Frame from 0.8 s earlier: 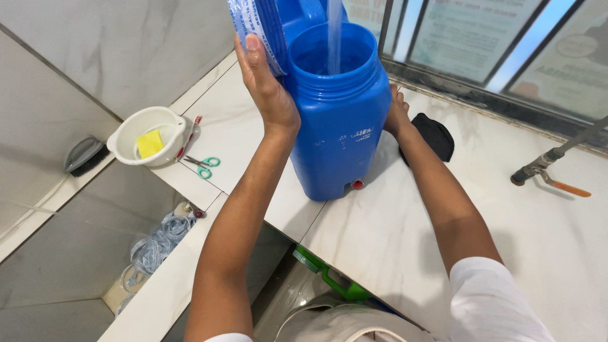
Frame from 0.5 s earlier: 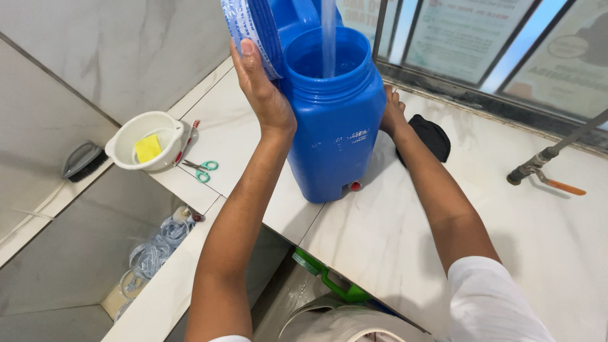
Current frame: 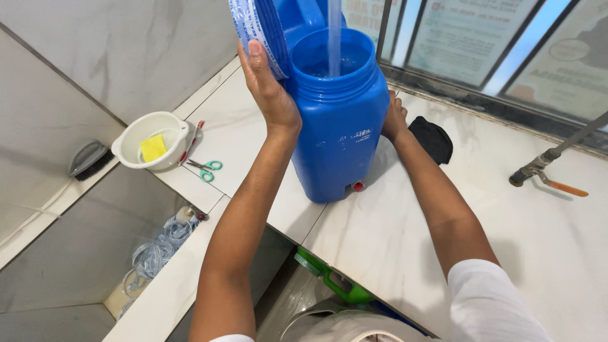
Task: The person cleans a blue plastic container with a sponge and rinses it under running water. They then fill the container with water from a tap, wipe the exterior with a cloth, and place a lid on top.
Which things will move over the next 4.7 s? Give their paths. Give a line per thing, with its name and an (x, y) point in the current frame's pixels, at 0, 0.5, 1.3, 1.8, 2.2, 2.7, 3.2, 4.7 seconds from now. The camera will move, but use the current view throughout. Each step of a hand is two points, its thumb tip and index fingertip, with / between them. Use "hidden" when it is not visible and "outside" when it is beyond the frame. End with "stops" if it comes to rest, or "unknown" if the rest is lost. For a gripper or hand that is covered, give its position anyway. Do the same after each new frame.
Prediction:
blue round lid with printed seal: (261, 31) (263, 32) (264, 27) (265, 25) (264, 24) (263, 22) (263, 22) (349, 64)
left hand: (254, 51)/(260, 26) (256, 50)/(261, 23) (261, 50)/(255, 24) (263, 50)/(254, 24) (262, 49)/(254, 24) (262, 49)/(254, 25) (261, 49)/(254, 25) (345, 80)/(347, 43)
right hand: (365, 115)/(375, 90) (390, 138)/(393, 109) (366, 110)/(367, 100) (367, 113)/(369, 100) (382, 136)/(391, 109) (376, 129)/(384, 112) (372, 123)/(377, 109) (372, 37)/(351, 30)

